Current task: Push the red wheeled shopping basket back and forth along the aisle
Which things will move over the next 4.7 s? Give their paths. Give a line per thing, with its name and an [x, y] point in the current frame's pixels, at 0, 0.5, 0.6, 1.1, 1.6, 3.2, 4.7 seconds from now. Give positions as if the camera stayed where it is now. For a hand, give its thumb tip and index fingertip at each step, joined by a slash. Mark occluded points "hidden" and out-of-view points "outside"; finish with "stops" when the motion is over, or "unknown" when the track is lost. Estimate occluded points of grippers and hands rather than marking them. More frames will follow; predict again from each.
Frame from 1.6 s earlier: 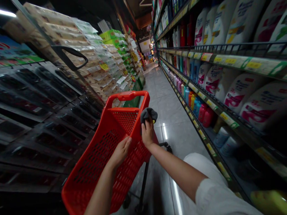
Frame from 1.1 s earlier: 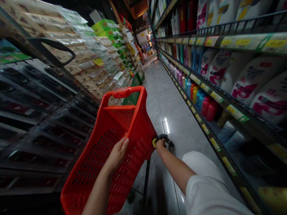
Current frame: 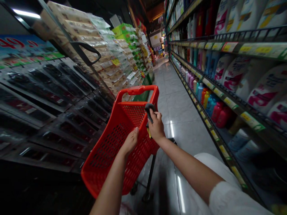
gray and yellow cloth: [150, 114] [142, 132] [140, 137] [149, 124] [154, 122] [146, 132] [157, 129]
left hand: [140, 128]/[146, 131] [127, 126]/[145, 130] [126, 125]/[144, 130] [127, 125]/[148, 131] [128, 125]/[146, 130] [130, 122]/[145, 126] [148, 121]/[148, 124]
right hand: [149, 121]/[148, 110] [146, 137]/[138, 127] [145, 141]/[137, 132] [149, 128]/[147, 126] [156, 128]/[151, 121] [151, 138]/[143, 133] [155, 133]/[154, 126]

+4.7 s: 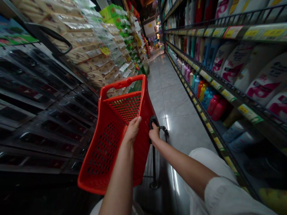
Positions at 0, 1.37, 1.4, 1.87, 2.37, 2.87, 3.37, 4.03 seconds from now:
red wheeled shopping basket: [118, 134] [112, 137] [112, 138] [113, 138] [111, 138] [115, 134] [116, 133] [117, 132]
gray and yellow cloth: [153, 124] [150, 122] [152, 123] [153, 112] [151, 127] [141, 132] [136, 123] [139, 134]
left hand: [143, 117]/[144, 120] [135, 127]/[140, 123] [135, 127]/[140, 123] [135, 127]/[140, 123] [133, 127]/[140, 123] [132, 121]/[138, 120] [126, 122]/[141, 121] [126, 123]/[140, 120]
right hand: [151, 129]/[150, 122] [147, 129]/[146, 120] [148, 128]/[147, 120] [150, 117]/[148, 110] [149, 127]/[146, 121] [141, 139]/[136, 127] [142, 130]/[134, 119] [140, 135]/[136, 128]

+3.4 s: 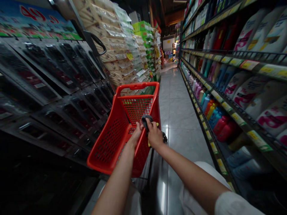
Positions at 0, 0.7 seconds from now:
gray and yellow cloth: [148, 124] [148, 135]
right hand: [151, 131]/[146, 119] [149, 135]/[146, 128]

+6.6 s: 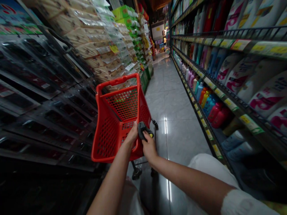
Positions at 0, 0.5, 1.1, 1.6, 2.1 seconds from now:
gray and yellow cloth: hidden [145, 137] [143, 122] [140, 114] [142, 136]

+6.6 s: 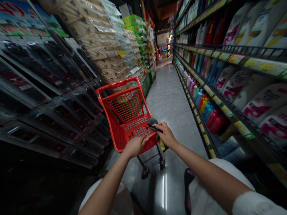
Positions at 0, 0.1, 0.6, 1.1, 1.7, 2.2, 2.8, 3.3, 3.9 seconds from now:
gray and yellow cloth: [155, 127] [157, 133] [157, 131] [160, 130] [160, 133] [159, 134] [161, 133] [162, 129] [163, 130]
left hand: [148, 138]/[145, 144] [148, 137]/[145, 143] [150, 135]/[146, 141] [153, 129]/[150, 136] [152, 129]/[150, 136] [152, 130]/[149, 136] [154, 127]/[151, 134] [156, 126]/[152, 133] [162, 128]/[162, 132]
right hand: [157, 130]/[151, 125] [159, 133]/[152, 128] [159, 134]/[152, 128] [164, 129]/[160, 122] [160, 128]/[155, 125] [159, 130]/[155, 127] [162, 131]/[158, 128] [162, 126]/[158, 122] [162, 127]/[160, 124]

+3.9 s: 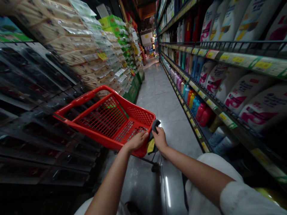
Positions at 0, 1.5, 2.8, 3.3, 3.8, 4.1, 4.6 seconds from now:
red wheeled shopping basket: [112, 124] [105, 129] [97, 132] [97, 131] stops
gray and yellow cloth: [154, 133] [156, 137] [153, 120] [152, 127] [151, 142] [154, 134] [153, 142]
left hand: [151, 132]/[153, 136] [154, 130]/[155, 134] [146, 118]/[155, 124] unknown
right hand: [153, 130]/[151, 128] [153, 129]/[151, 128] [155, 121]/[149, 114] [154, 128]/[149, 120] [153, 138]/[148, 129] [154, 127]/[150, 121] [151, 137]/[147, 132]

